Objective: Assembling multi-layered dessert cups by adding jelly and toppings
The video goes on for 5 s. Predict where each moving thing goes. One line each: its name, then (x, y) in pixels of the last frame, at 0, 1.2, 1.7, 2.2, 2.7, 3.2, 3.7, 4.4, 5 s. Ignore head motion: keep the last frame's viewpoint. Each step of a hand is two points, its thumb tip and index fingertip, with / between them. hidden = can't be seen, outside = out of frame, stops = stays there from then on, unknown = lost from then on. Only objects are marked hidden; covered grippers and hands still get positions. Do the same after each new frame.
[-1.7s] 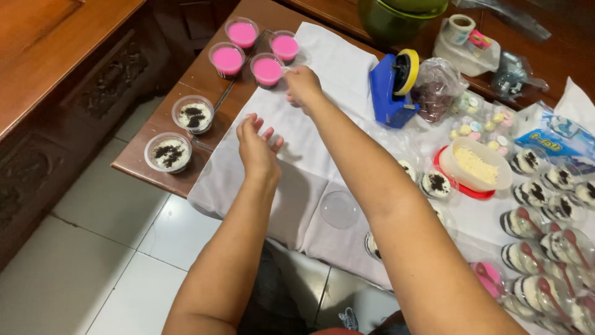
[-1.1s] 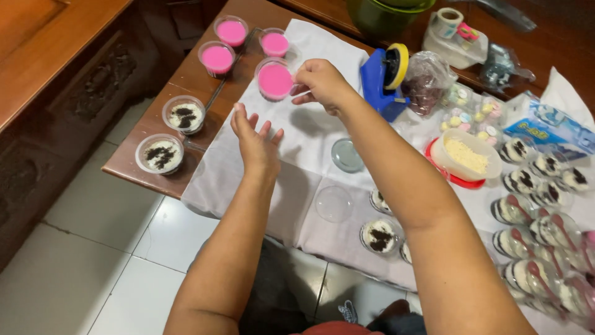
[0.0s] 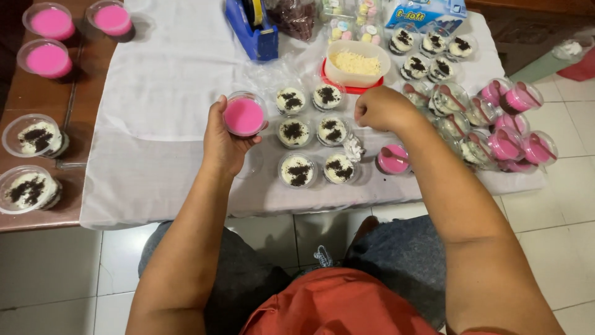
pink jelly cup: (244, 115) (234, 119) (252, 109) (262, 128) (260, 127) (247, 116) (257, 126) (240, 110) (236, 114)
white tissue: hidden outside outside (243, 91) (259, 95) (273, 105) (274, 114) (276, 127) (334, 59)
left hand: (221, 93)/(242, 103) (213, 100)/(238, 100) (232, 92)/(255, 89) (243, 103)/(260, 105) (242, 107)/(253, 108) (215, 92)/(243, 91) (236, 100)/(254, 103) (222, 105)/(226, 88) (216, 110)/(227, 92)
right hand: (363, 124)/(362, 122) outside outside (271, 93)/(267, 100) (265, 101)/(273, 92) (269, 82)/(261, 70) (252, 97)/(250, 97) (274, 86)/(270, 76) (365, 29)/(357, 22)

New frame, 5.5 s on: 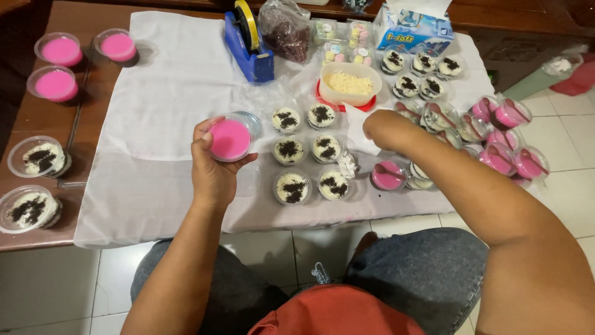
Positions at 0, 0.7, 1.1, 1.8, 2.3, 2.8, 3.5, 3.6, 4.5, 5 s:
pink jelly cup: (229, 139) (176, 133) (168, 132) (190, 127) (207, 125) (218, 130) (222, 131) (217, 131) stops
white tissue: (361, 130) (337, 131) stops
clear plastic lid: (244, 179) (244, 179) (235, 179) (183, 117) (201, 123) (214, 128) (219, 129) (214, 129) stops
left hand: (207, 133)/(218, 117) (139, 124)/(162, 113) (128, 123)/(156, 112) (148, 115)/(181, 102) (199, 125)/(182, 106) (196, 119)/(201, 119) (214, 124)/(210, 121) (206, 128)/(207, 122) stops
right hand: (376, 135)/(372, 138) (295, 112)/(297, 108) (236, 178)/(217, 161) (197, 123)/(195, 120) (214, 94)/(210, 105) (220, 95)/(223, 124) (235, 96)/(236, 79) (267, 43)/(267, 29) (291, 29)/(290, 27) (288, 38)/(285, 27)

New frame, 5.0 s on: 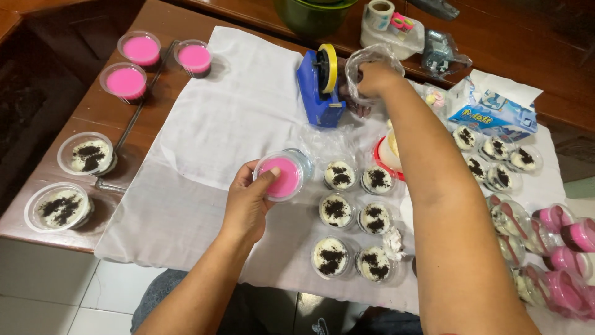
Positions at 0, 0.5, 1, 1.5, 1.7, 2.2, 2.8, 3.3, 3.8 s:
pink jelly cup: (279, 177) (280, 177) (280, 178) (280, 180) (283, 180) (284, 181) (291, 182) (285, 178) (280, 176)
clear plastic lid: (279, 176) (280, 176) (280, 177) (280, 179) (283, 179) (284, 180) (291, 180) (285, 176) (280, 175)
plastic bag of spoons: (363, 79) (356, 78) (371, 74) (371, 74) (371, 74) (371, 74) (371, 74) (368, 61) (357, 81)
bunch of brown plastic spoons: hidden hidden (376, 66) (377, 127) (363, 132) stops
brown plastic spoon: hidden hidden hidden hidden hidden (375, 112) (285, 189) (294, 176) (290, 175)
left hand: (271, 173)/(270, 166) (273, 173)/(271, 165) (273, 174)/(272, 167) (280, 172)/(271, 166) (281, 173)/(273, 167) (282, 178)/(276, 168) (276, 170)/(283, 169) (274, 173)/(279, 160) (273, 168)/(273, 159)
right hand: (363, 87)/(361, 75) (362, 82)/(356, 79) (382, 51)/(378, 45) (383, 114)/(379, 108) (368, 118)/(366, 116) (373, 108)/(379, 128) (310, 191)/(294, 195) (359, 95)/(346, 81) (363, 77)/(370, 76)

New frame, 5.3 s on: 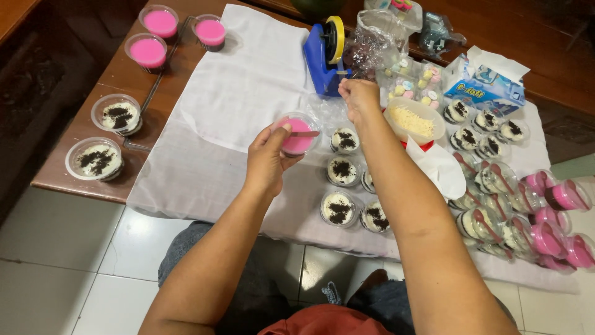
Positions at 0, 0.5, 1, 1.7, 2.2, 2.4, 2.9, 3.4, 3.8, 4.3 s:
pink jelly cup: (296, 136) (296, 136) (295, 136) (295, 137) (287, 129) (286, 125) (279, 124) (268, 126) (252, 95) (272, 42)
clear plastic lid: (296, 134) (296, 134) (295, 134) (295, 135) (287, 127) (286, 123) (279, 122) (268, 124) (252, 93) (271, 38)
brown plastic spoon: (303, 134) (303, 134) (302, 135) (304, 135) (297, 127) (294, 125) (285, 124) (275, 123) (249, 91) (260, 72)
piece of clear tape: hidden hidden (343, 75) (349, 82) (314, 111) (301, 120) (305, 117) hidden hidden hidden
left hand: (288, 126)/(285, 121) (288, 127)/(285, 123) (288, 127)/(285, 123) (288, 128)/(286, 124) (285, 123)/(275, 112) (285, 124)/(269, 108) (282, 127)/(264, 110) (260, 118)/(254, 110) (226, 114)/(203, 110) (245, 133)/(237, 118)
right hand: (344, 81)/(347, 80) (348, 84)/(345, 84) (351, 82)/(350, 83) (351, 88)/(348, 90) (321, 105)/(321, 106) (307, 121)/(307, 123) (286, 123)/(301, 115) (267, 166)/(260, 105) (249, 114)/(239, 69) (258, 50)/(275, 25)

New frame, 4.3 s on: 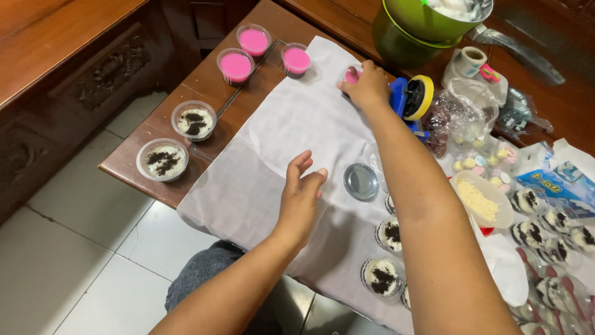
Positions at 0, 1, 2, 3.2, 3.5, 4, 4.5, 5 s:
pink jelly cup: (297, 61) (294, 60) (365, 203) (391, 250) (392, 259) (399, 257) (389, 239) (394, 248)
white tissue: (504, 265) (504, 265) (504, 265) (405, 221) (404, 226) (384, 227) (408, 209) (414, 209)
brown plastic spoon: (338, 108) (361, 81) stops
left hand: (321, 175)/(312, 153) (269, 159)/(277, 144) (342, 184)/(355, 171) (380, 211)/(400, 230) (387, 215)/(389, 230) (411, 238)/(405, 244) (383, 205)/(393, 213) (403, 239)/(402, 228)
right hand: (340, 85)/(364, 66) (281, 72)/(309, 38) (355, 241)/(394, 162) (421, 242)/(416, 233) (406, 246)/(404, 240) (412, 237)/(408, 228) (427, 224)/(425, 213) (409, 233)/(411, 235)

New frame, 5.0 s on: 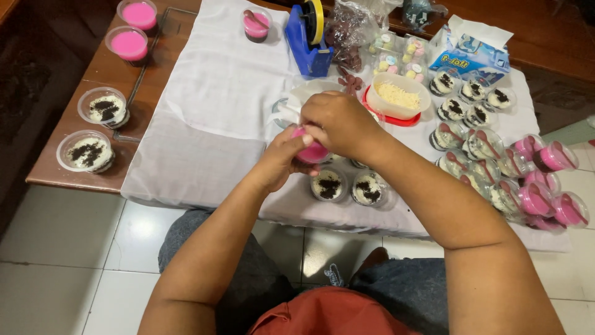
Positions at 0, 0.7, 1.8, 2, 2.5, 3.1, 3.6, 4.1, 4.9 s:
pink jelly cup: (311, 149) (313, 150) (315, 156) (315, 158) (309, 146) (303, 146) (293, 130) (290, 128) (279, 125)
white tissue: (302, 100) (296, 111) (316, 98) (315, 99) (298, 111) (304, 103) (309, 119) (313, 119) (371, 102)
left hand: (312, 135)/(315, 131) (317, 150)/(320, 130) (314, 154)/(320, 145) (316, 157)/(322, 150) (317, 154)/(315, 126) (294, 123)/(297, 122) (299, 132)/(288, 111) (286, 125)/(280, 113) (264, 122)/(272, 107)
right hand: (309, 125)/(311, 126) (319, 124)/(315, 120) (313, 131)/(314, 133) (313, 134)/(317, 136) (316, 123)/(327, 126) (314, 128)/(320, 129) (318, 129)/(323, 129) (322, 129)/(322, 126) (408, 107)/(411, 86)

